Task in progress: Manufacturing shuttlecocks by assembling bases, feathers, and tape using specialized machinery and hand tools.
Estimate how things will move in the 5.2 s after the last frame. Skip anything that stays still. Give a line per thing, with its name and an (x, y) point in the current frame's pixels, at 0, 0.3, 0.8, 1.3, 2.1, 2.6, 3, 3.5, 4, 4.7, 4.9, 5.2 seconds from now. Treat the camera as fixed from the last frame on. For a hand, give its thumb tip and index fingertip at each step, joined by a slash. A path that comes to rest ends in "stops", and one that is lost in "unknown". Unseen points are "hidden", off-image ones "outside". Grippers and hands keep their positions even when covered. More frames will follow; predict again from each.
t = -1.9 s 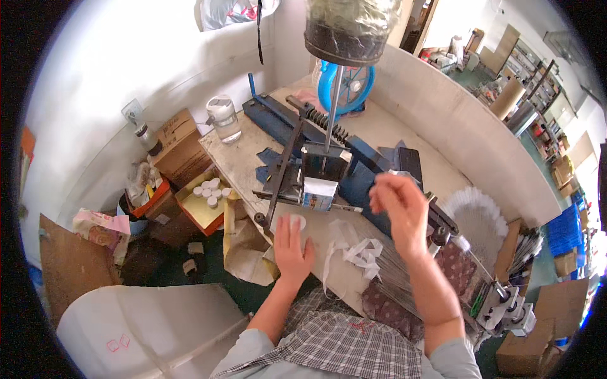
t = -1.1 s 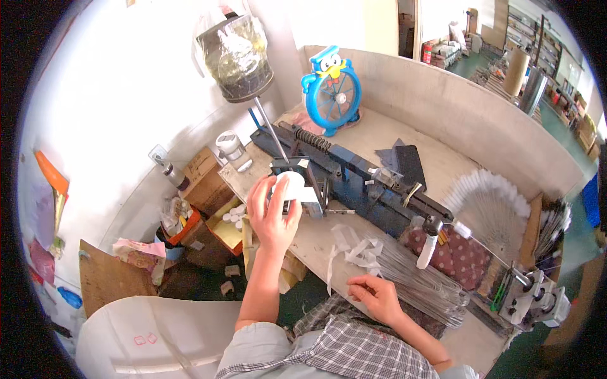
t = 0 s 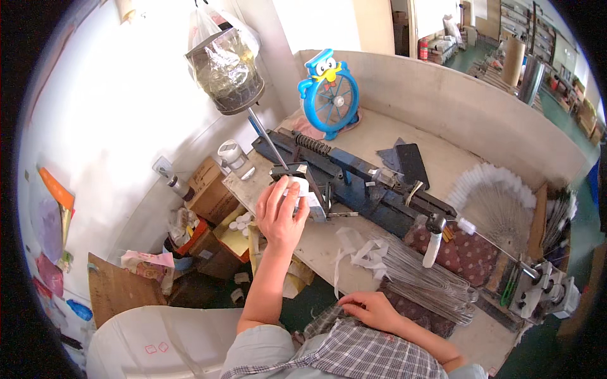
white round bristle bundle: (297, 187) (282, 197) (335, 258) (341, 268) (350, 265) (351, 265) (352, 268) (350, 263) (351, 265) (346, 268) (343, 267) (341, 266)
left hand: (297, 198)/(295, 185) (287, 208)/(277, 194) (329, 266)/(322, 242) (336, 266)/(336, 254) (344, 275)/(346, 258) (346, 271)/(343, 262) (344, 269)/(342, 264) (348, 267)/(338, 265) (341, 272)/(336, 269) (335, 274)/(343, 254) (334, 272)/(341, 253) (332, 269)/(334, 253)
right hand: (346, 307)/(342, 302) (348, 312)/(345, 306) (355, 284)/(355, 274) (347, 279)/(347, 279) (367, 263)/(360, 270) (370, 261)/(358, 272) (369, 261)/(361, 259) (354, 276)/(353, 249) (367, 265)/(346, 259) (363, 277)/(342, 253) stops

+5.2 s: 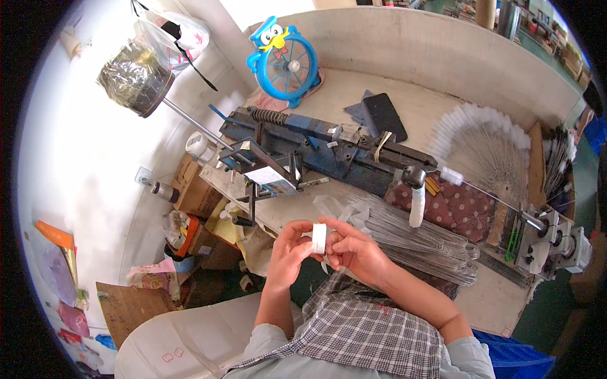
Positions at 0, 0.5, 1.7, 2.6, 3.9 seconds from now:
white round bristle bundle: (319, 238) (320, 240) (309, 249) (317, 253) (318, 252)
left hand: (309, 243)/(311, 225) (308, 242)/(316, 223) (304, 229)/(301, 244) (311, 239)/(318, 237) (318, 244)/(315, 241)
right hand: (338, 246)/(320, 223) (334, 242)/(325, 218) (322, 259)/(324, 256) (336, 254)/(337, 253) (331, 264)/(331, 261)

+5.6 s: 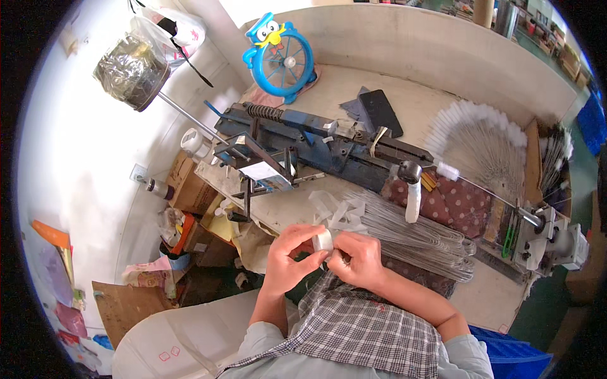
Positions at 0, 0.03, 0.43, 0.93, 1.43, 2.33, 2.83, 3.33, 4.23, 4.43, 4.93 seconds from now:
white round bristle bundle: (322, 242) (322, 242) (310, 240) (334, 218) (326, 221) (321, 222) (324, 223) (320, 233) (318, 234) (319, 236) (327, 241)
green-handled snips: (508, 236) (508, 236) (508, 236) (511, 224) (491, 267) (362, 257) (363, 256) (342, 264) (339, 264) (341, 265) (339, 259)
left hand: (325, 254)/(321, 228) (324, 254)/(321, 229) (306, 244)/(309, 223) (319, 211)/(340, 202) (335, 223)/(329, 201) (314, 229)/(331, 204) (329, 234)/(317, 211) (331, 239)/(327, 216) (333, 240)/(325, 217) (333, 241)/(326, 218) (337, 245)/(335, 222)
right hand: (334, 253)/(341, 253) (334, 254)/(340, 252) (348, 257)/(350, 253) (497, 257)/(506, 237) (491, 274)/(492, 256) (366, 247)/(356, 264) (374, 240)/(355, 269) (350, 248)/(340, 283) (347, 247)/(340, 283) (348, 247)/(340, 281) (348, 247)/(343, 277)

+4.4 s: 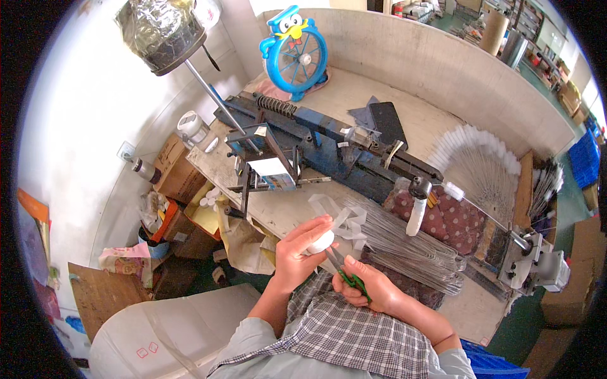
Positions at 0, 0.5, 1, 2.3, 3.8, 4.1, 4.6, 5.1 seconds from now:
white round bristle bundle: (321, 242) (328, 247) (327, 246) (325, 248) (268, 179) (269, 176) (263, 165) (265, 163)
green-handled snips: (347, 274) (346, 268) (346, 267) (345, 265) (226, 91) (204, 68) (191, 44) (213, 35)
plastic-wrapped weight on a metal rod: (161, 35) (161, 35) (161, 35) (161, 35) (226, 17) (221, 6) outside (210, 2)
left hand: (334, 248)/(331, 224) (336, 252)/(339, 229) (337, 250)/(339, 228) (332, 253)/(335, 230) (289, 187)/(251, 186) (295, 179)/(251, 186) (288, 163)/(246, 169) (284, 160)/(254, 159)
right hand: (351, 255)/(338, 289) (350, 256)/(341, 284) (348, 255)/(342, 282) (351, 256)/(346, 285) (230, 105)/(233, 109) (213, 87)/(220, 94) (193, 66)/(207, 72) (197, 55)/(207, 73)

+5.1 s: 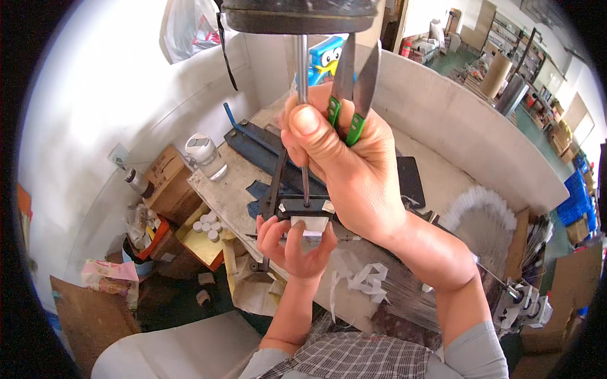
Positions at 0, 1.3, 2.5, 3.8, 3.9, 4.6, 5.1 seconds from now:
green-handled snips: (352, 99) (334, 258) (325, 255) (362, 264) (365, 263) (375, 247) (335, 213)
plastic-wrapped weight on a metal rod: (300, 17) outside stops
left hand: (327, 224)/(299, 223) (313, 221)/(293, 217) (314, 236)/(291, 218) (317, 222)/(314, 221) (317, 223)/(311, 223) (324, 218)/(319, 219) (325, 226)/(320, 227)
right hand: (295, 108)/(298, 135) (339, 237)/(320, 266) (332, 236)/(315, 263) (375, 244)/(348, 267) (378, 245)/(353, 266) (372, 240)/(354, 253) (331, 222)/(342, 217)

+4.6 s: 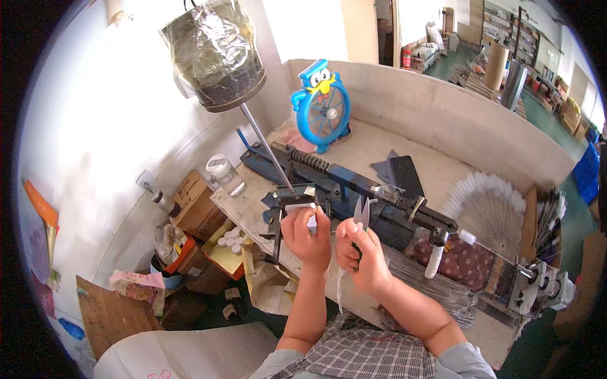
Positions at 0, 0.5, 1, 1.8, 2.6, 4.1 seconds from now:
green-handled snips: (359, 227) (326, 203) (338, 208) (385, 254) (290, 140) (284, 131)
plastic-wrapped weight on a metal rod: (216, 57) (216, 57) (216, 57) (216, 57) (235, 61) (228, 57)
left hand: (319, 209)/(313, 209) (320, 217)/(315, 216) (312, 223)/(313, 217) (306, 227)/(303, 214) (325, 236)/(287, 214) (335, 208)/(291, 186)
right hand: (355, 220)/(342, 235) (323, 211)/(333, 208) (332, 216)/(341, 219) (378, 258)/(388, 251) (262, 142)/(264, 152) (260, 140)/(265, 149)

